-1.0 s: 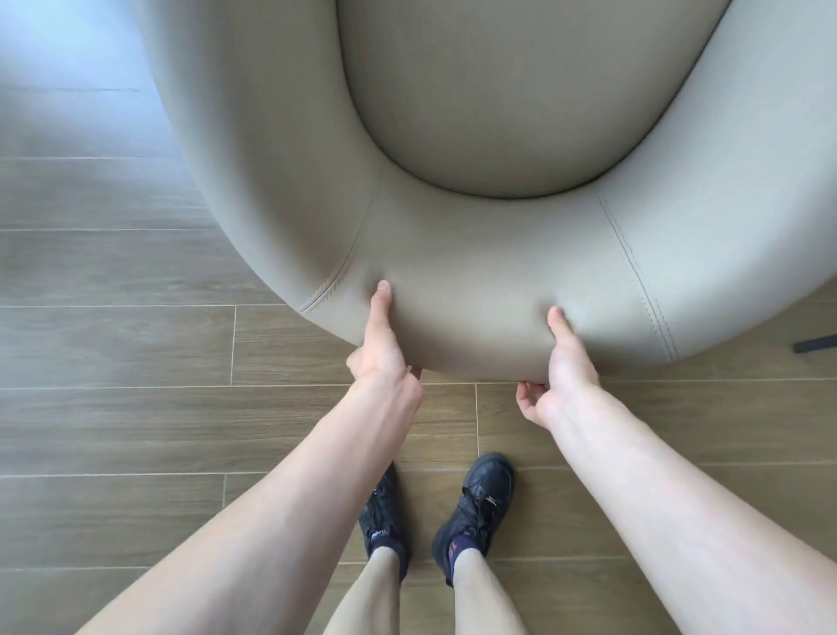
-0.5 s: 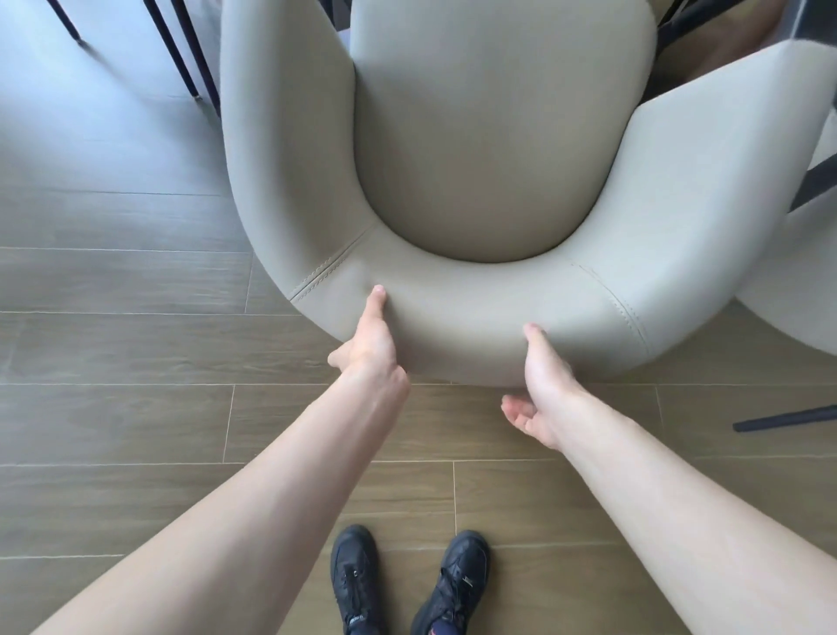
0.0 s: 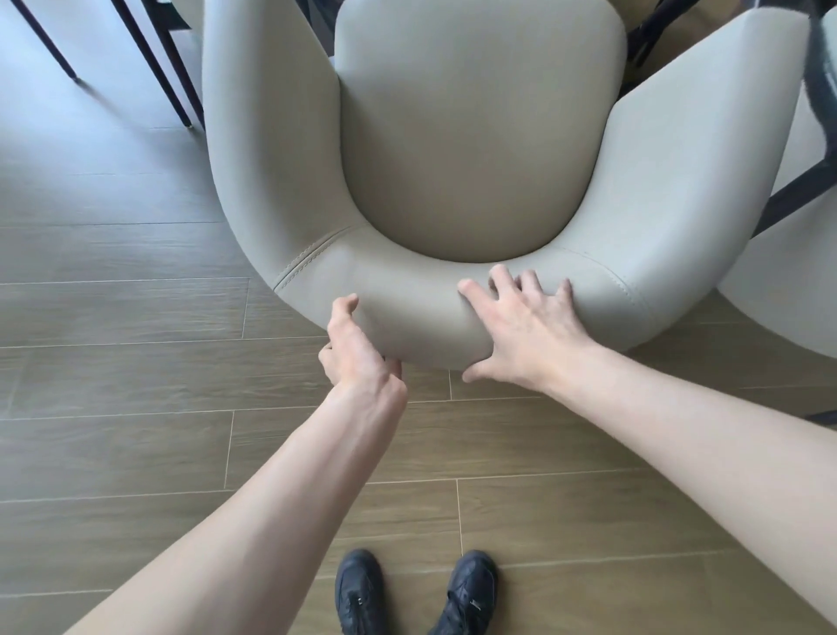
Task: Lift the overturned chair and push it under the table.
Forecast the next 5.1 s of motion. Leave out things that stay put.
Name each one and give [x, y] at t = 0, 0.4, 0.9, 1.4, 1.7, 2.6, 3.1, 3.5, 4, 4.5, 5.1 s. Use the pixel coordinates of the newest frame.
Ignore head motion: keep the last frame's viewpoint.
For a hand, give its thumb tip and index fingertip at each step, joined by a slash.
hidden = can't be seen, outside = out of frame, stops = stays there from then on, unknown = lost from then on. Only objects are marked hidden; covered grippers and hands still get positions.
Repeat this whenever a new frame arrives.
beige padded armchair with black legs: [477, 183] [481, 126] [481, 101] [475, 115] [484, 101] [504, 55] [508, 52] [512, 31] [523, 12] [533, 1] outside
left hand: [364, 291]/[366, 312] [451, 256]/[415, 169] [426, 238]/[463, 153] [391, 228]/[443, 160] [383, 180]/[442, 113] [440, 75]/[490, 24] [417, 61]/outside [419, 33]/outside [433, 8]/outside outside outside
right hand: [463, 377]/[472, 288] [536, 283]/[549, 189] [533, 250]/[544, 165] [502, 249]/[520, 187] [486, 219]/[511, 153] [529, 98]/[562, 35] [529, 100]/[562, 46] [523, 71]/[559, 6] [539, 40]/outside [543, 32]/outside outside

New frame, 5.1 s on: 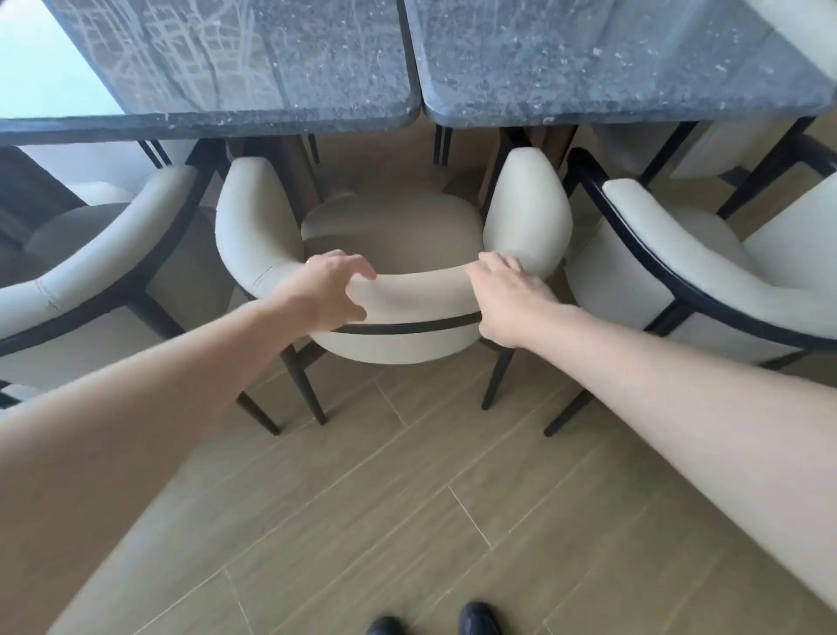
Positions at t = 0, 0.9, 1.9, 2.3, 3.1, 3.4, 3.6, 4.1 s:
beige padded armchair with black legs: [392, 249] [411, 248] stops

